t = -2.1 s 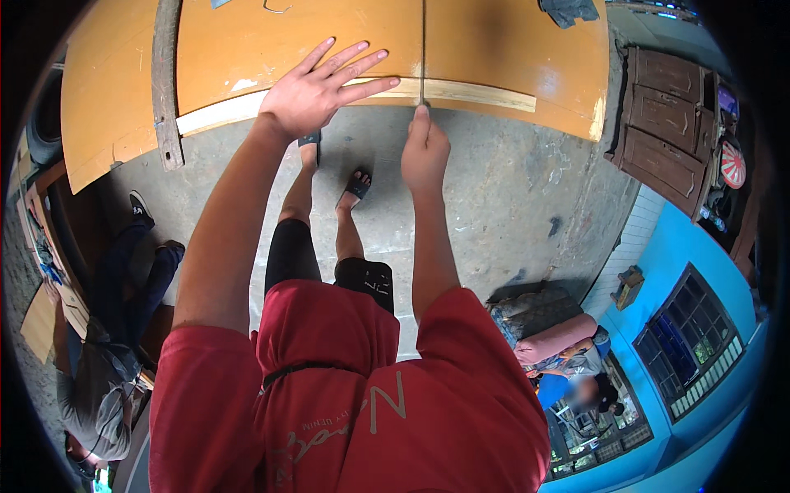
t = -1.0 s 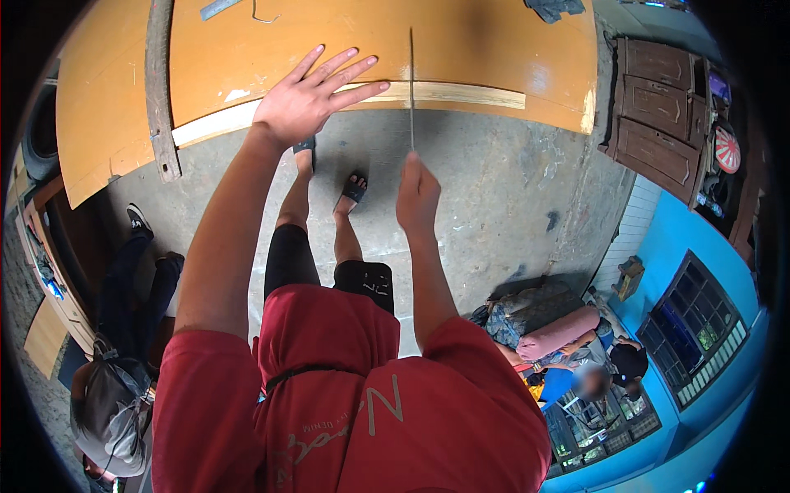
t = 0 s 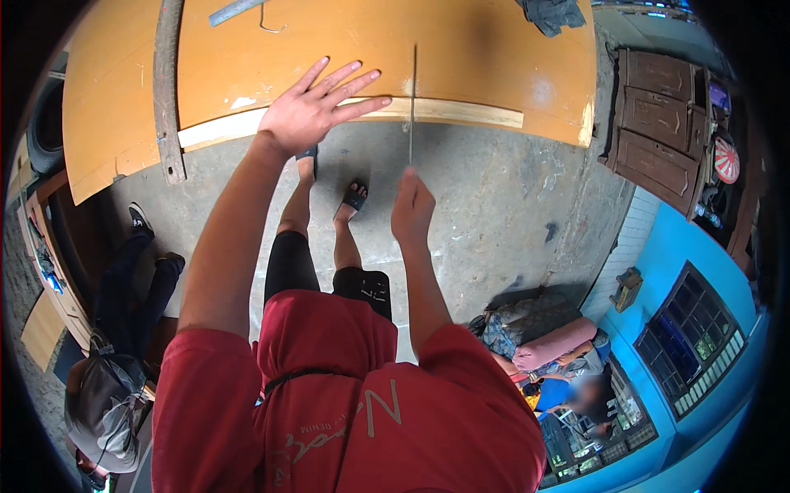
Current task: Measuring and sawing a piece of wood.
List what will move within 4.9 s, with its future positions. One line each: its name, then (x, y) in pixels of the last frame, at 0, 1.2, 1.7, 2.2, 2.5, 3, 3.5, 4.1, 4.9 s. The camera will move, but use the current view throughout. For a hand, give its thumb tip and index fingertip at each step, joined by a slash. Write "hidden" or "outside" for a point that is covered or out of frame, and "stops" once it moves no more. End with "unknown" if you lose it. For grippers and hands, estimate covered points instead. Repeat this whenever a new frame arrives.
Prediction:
thin metal saw blade: (412, 106) (414, 101) (415, 96) (417, 83) (425, 58) (426, 72) (420, 69) (418, 70) (411, 122)
right hand: (410, 173)/(400, 197) (410, 161)/(399, 189) (410, 158)/(395, 177) (411, 150)/(397, 170) (419, 124)/(405, 150) (424, 134)/(412, 163) (420, 135)/(408, 165) (411, 133)/(397, 149) (406, 182)/(393, 198)

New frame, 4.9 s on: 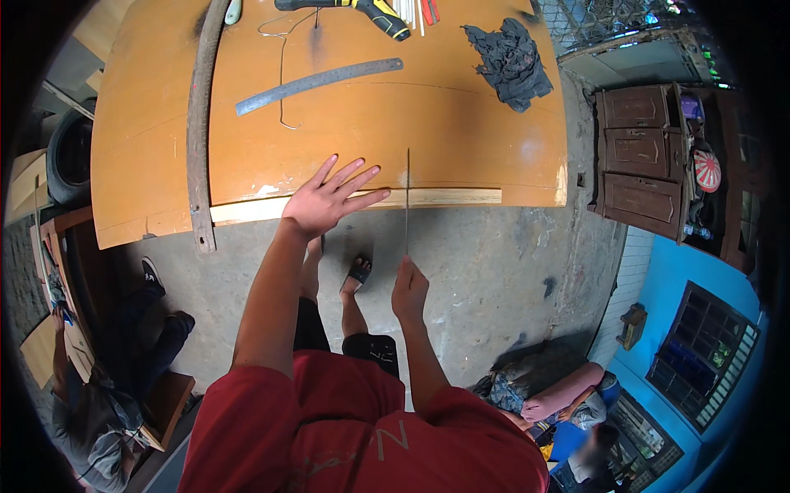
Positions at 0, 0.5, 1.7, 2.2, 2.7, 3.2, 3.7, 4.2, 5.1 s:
thin metal saw blade: (407, 203) (408, 201) (408, 203) (409, 185) (408, 187) (406, 186) (416, 202) (430, 194) (413, 190)
right hand: (405, 257)/(395, 271) (407, 255)/(401, 278) (408, 257)/(397, 273) (407, 240)/(396, 254) (405, 242)/(395, 258) (405, 241)/(398, 264) (416, 258)/(407, 279) (415, 254)/(412, 255) (411, 250)/(403, 255)

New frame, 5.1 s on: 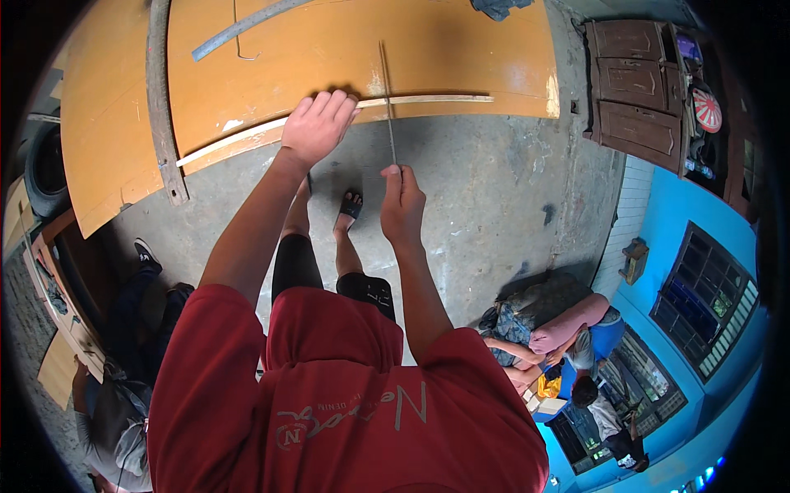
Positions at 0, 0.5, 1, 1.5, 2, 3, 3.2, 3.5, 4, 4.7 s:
thin metal saw blade: (389, 105) (384, 72) (384, 67) (380, 76) (379, 80) (384, 95) (387, 121) (386, 104) (385, 115) (380, 90)
right hand: (393, 167)/(386, 174) (389, 130)/(382, 137) (389, 127)/(383, 132) (385, 132)/(377, 136) (390, 138)/(382, 144) (392, 155)/(388, 161) (396, 180)/(393, 184) (393, 163)/(387, 170) (392, 176)/(388, 184) (387, 148)/(386, 158)

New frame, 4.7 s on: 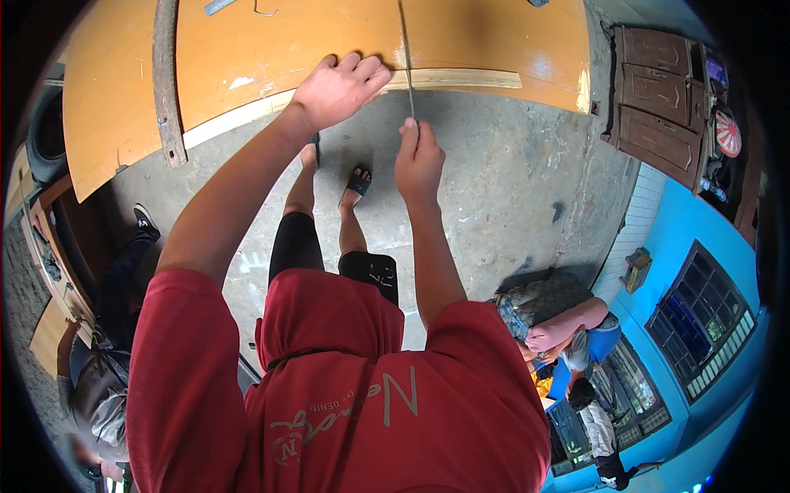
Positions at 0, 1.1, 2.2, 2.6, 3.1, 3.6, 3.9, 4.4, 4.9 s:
thin metal saw blade: (407, 60) (409, 92) (405, 95) (398, 84) (403, 59) (404, 69) (406, 97) (404, 91) (405, 77)
right hand: (409, 121)/(406, 132) (413, 156)/(406, 164) (408, 153)/(403, 162) (401, 146)/(399, 154) (403, 121)/(400, 130) (408, 130)/(402, 139) (410, 156)/(406, 166) (406, 150)/(402, 160) (404, 139)/(401, 149)

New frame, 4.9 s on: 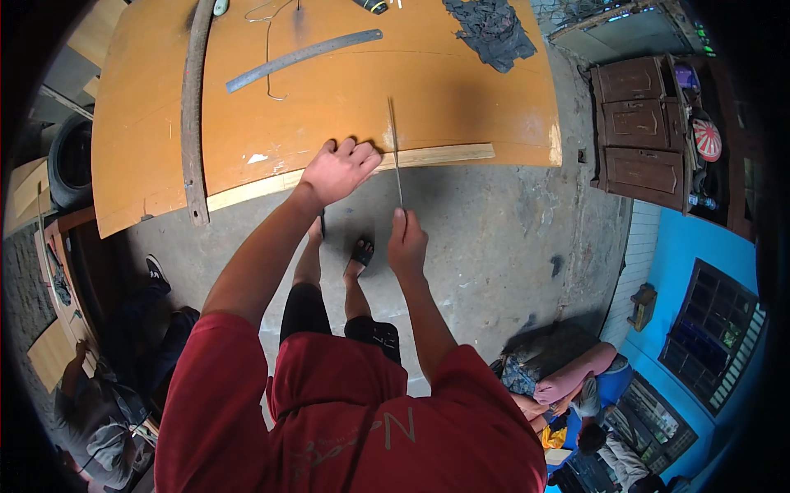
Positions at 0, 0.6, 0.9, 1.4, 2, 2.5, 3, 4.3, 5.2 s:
thin metal saw blade: (396, 154) (397, 175) (397, 138) (400, 145) (399, 135) (400, 146) (401, 160) (398, 147) (398, 141)
right hand: (398, 211)/(396, 220) (401, 227)/(398, 237) (400, 196)/(397, 206) (402, 203)/(398, 213) (401, 194)/(398, 203) (401, 203)/(399, 212) (402, 218)/(399, 226) (398, 202)/(396, 210) (398, 199)/(396, 207)

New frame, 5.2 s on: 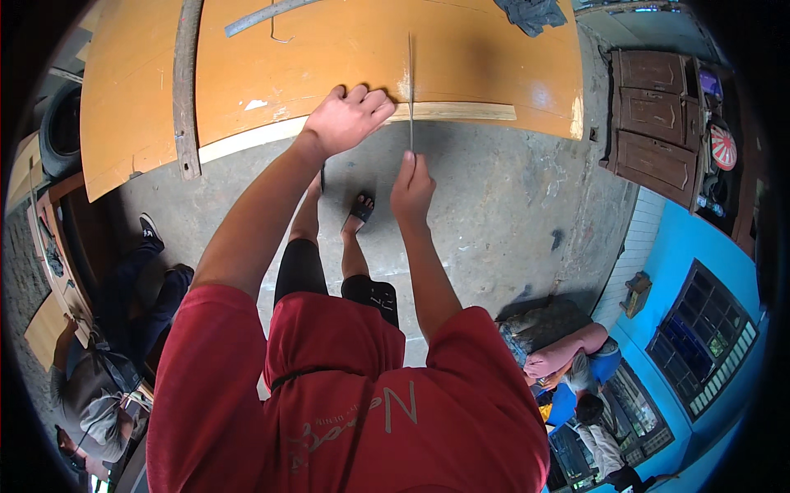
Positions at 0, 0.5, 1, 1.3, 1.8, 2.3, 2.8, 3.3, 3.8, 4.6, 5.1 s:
thin metal saw blade: (411, 94) (411, 81) (414, 104) (410, 131) (412, 122) (411, 131) (412, 77) (415, 91) (414, 116) (414, 106) (414, 114)
right hand: (407, 154)/(404, 163) (409, 137)/(406, 149) (408, 164)/(403, 173) (406, 190)/(401, 196) (407, 176)/(404, 184) (411, 189)/(407, 199) (409, 138)/(405, 150) (411, 148)/(407, 160) (411, 178)/(406, 189) (410, 166)/(404, 177) (414, 172)/(403, 184)

